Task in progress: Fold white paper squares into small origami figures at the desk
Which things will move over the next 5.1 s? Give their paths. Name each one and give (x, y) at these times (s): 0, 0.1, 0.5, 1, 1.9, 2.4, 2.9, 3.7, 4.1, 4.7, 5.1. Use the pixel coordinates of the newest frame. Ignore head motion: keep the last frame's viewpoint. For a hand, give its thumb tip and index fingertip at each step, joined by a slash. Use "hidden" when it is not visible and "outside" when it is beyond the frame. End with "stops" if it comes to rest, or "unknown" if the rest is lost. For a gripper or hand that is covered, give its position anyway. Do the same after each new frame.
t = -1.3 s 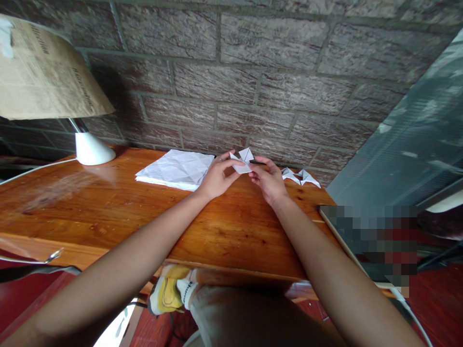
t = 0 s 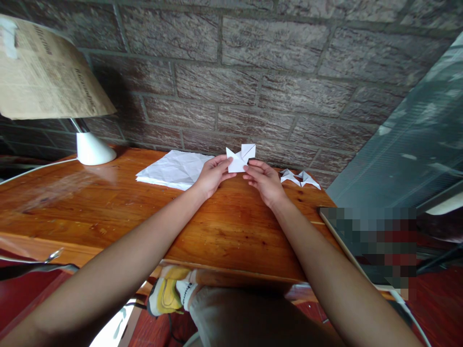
partly folded white origami paper: (240, 160) (240, 161) (241, 162) (242, 162) (240, 177) (237, 174) (234, 172) (236, 179) (236, 173) (235, 168) (235, 163)
left hand: (236, 157)/(233, 159) (234, 155)/(233, 159) (235, 158)/(234, 156) (239, 164)/(237, 157) (241, 175)/(239, 167) (240, 166)/(235, 161) (238, 165)/(236, 160) (244, 171)/(241, 163) (245, 177)/(242, 168) (239, 174)/(235, 165) (235, 169)/(230, 163)
right hand: (243, 166)/(248, 162) (241, 168)/(246, 164) (239, 169)/(242, 167) (240, 169)/(243, 168) (244, 165)/(246, 164) (245, 167)/(246, 169) (240, 173)/(240, 165) (242, 170)/(243, 171) (243, 168)/(248, 168) (243, 172)/(243, 171) (241, 174)/(240, 171)

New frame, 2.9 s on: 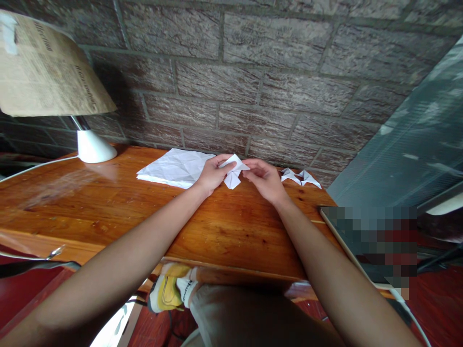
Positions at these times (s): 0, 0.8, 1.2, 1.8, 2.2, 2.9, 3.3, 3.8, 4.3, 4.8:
partly folded white origami paper: (234, 171) (237, 178) (237, 171) (236, 167) (236, 162) (238, 161) (239, 161) (236, 161) (236, 169) (243, 167)
left hand: (239, 163)/(237, 158) (244, 169)/(242, 162) (245, 175)/(243, 166) (240, 172)/(236, 163) (236, 167)/(231, 161) (241, 168)/(235, 158) (241, 167)/(235, 157) (236, 166)/(232, 162) (239, 161)/(237, 169) (244, 164)/(241, 156)
right hand: (241, 172)/(241, 163) (242, 169)/(244, 170) (244, 167)/(249, 167) (244, 171)/(243, 169) (242, 172)/(241, 170) (243, 165)/(247, 161) (241, 167)/(243, 163) (240, 180)/(246, 148) (239, 173)/(239, 170) (246, 164)/(244, 166)

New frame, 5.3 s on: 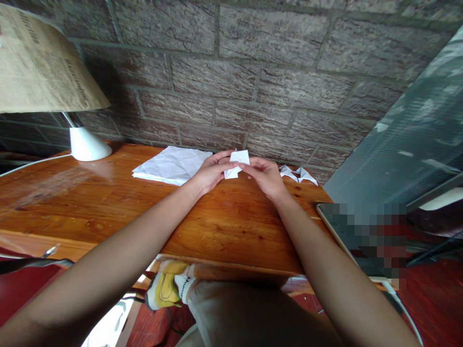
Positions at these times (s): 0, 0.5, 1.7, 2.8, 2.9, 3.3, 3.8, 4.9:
partly folded white origami paper: (237, 164) (236, 162) (241, 168) (235, 155) stops
left hand: (240, 164)/(238, 152) (240, 161)/(236, 152) (243, 168)/(239, 162) (237, 160)/(234, 157) stops

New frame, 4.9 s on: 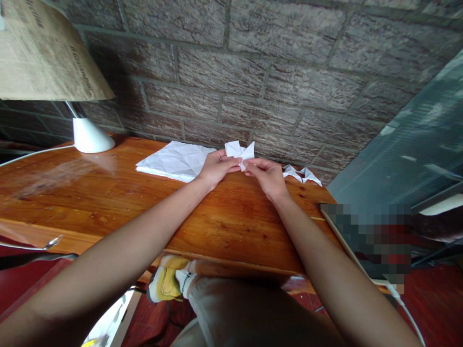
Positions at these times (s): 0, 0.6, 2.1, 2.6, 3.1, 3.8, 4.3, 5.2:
right hand: (244, 162)/(244, 162) (242, 164)/(243, 163) (240, 162)/(242, 162) (238, 162)/(251, 158) (238, 161)/(249, 157) (239, 166)/(246, 155) (251, 157)/(254, 154) (243, 161)/(243, 163)

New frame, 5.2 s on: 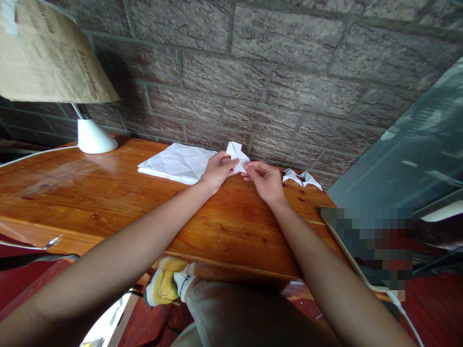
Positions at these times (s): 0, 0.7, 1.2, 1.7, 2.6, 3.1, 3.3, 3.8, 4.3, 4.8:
partly folded white origami paper: (238, 158) (235, 162) (238, 165) (241, 165) (237, 166) (242, 166) (244, 168) (244, 168) (245, 169) (256, 166)
left hand: (243, 160)/(233, 159) (243, 161)/(237, 158) (246, 164)/(238, 156) (249, 164)/(239, 158) (246, 165)/(236, 157) (249, 164)/(236, 159) (252, 166)/(242, 160) (252, 168)/(243, 158) (248, 163)/(240, 158) (252, 176)/(258, 159)
right hand: (244, 164)/(244, 166) (245, 164)/(242, 166) (250, 160)/(248, 161) (252, 159)/(249, 161) (247, 162)/(245, 165) (249, 162)/(251, 172) (256, 159)/(257, 175) (256, 161)/(254, 175) (254, 163)/(255, 171) (258, 162)/(263, 162)

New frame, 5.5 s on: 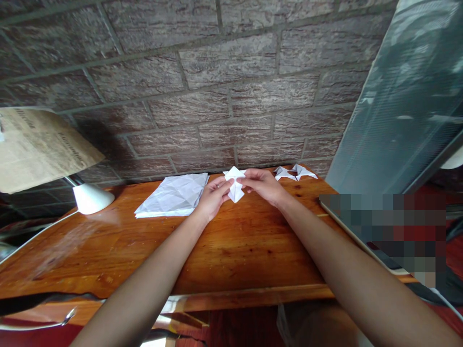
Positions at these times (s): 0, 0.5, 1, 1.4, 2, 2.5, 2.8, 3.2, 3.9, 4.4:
right hand: (236, 181)/(238, 180) (236, 182)/(238, 182) (236, 182)/(235, 175) (235, 181)/(237, 173) (234, 180)/(239, 180) (234, 181)/(235, 171) (234, 181)/(235, 169) (234, 182)/(234, 173) (236, 183)/(234, 179) (236, 182)/(235, 178)

